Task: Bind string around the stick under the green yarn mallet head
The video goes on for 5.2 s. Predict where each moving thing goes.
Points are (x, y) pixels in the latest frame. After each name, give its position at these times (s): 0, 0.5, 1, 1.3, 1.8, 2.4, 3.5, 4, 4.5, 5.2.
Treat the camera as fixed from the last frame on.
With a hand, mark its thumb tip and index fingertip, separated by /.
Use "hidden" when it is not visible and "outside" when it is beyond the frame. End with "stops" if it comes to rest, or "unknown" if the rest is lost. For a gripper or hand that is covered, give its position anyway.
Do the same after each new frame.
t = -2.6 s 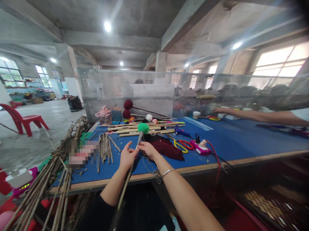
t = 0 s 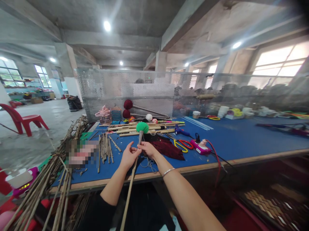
wooden mallet with green yarn head: (134, 166) (133, 166) (134, 166) (133, 166) (135, 166) (129, 167) (128, 169) (128, 167) (129, 162) (129, 165)
thin gray string: (150, 164) (149, 164) (146, 162) (146, 161) (144, 160) (142, 156) hidden (159, 158) (159, 148) (147, 158)
left hand: (141, 150)/(134, 142) (141, 149)/(135, 143) (140, 147)/(134, 143) (140, 150)/(134, 143) (141, 150)/(135, 143) (138, 146)/(137, 146) (132, 143)/(131, 146) stops

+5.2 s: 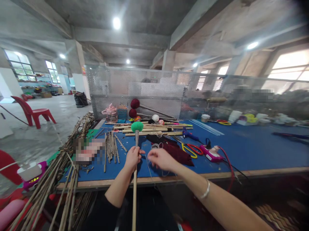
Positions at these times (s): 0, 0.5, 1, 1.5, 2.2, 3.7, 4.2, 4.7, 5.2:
wooden mallet with green yarn head: (136, 167) (136, 166) (136, 167) (136, 168) (135, 170) (138, 168) (141, 170) stops
thin gray string: (155, 162) (156, 161) (153, 163) (157, 164) (157, 166) (157, 167) (157, 169) stops
left hand: (141, 145)/(140, 149) (140, 147)/(140, 150) (141, 147)/(141, 149) (145, 148)/(144, 147) (142, 147)/(138, 148) (146, 148)/(148, 149) (147, 149)/(146, 154) (148, 151)/(145, 151) (148, 152)/(141, 145)
right hand: (152, 159)/(151, 161) (154, 139)/(154, 138) (144, 149)/(146, 144) (145, 150)/(146, 152) (143, 148)/(144, 150) (147, 147)/(144, 145) (146, 146)/(145, 147) stops

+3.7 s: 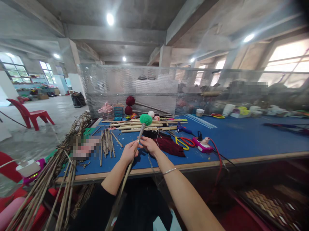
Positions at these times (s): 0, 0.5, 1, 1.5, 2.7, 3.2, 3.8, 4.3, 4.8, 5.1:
wooden mallet with green yarn head: (132, 160) (135, 162) (135, 162) (134, 164) (132, 164) stops
thin gray string: (150, 159) (150, 161) (150, 161) (151, 162) (151, 164) (152, 165) (153, 167) stops
left hand: (139, 141)/(142, 143) (140, 143)/(140, 148) (141, 144)/(139, 145) (141, 146)/(135, 139) (140, 145)/(134, 139) (140, 145)/(134, 139) (140, 145)/(134, 139) (141, 147)/(139, 145) stops

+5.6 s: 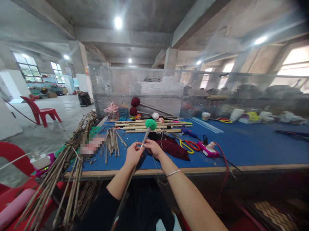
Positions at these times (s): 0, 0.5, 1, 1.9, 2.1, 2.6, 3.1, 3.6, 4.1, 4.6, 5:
wooden mallet with green yarn head: (136, 164) (140, 158) (139, 160) stops
left hand: (145, 148)/(142, 146) (144, 146)/(145, 152) (144, 146)/(143, 150) (145, 146)/(139, 140) (145, 147)/(138, 139) (144, 146)/(140, 141) (144, 147)/(144, 149) stops

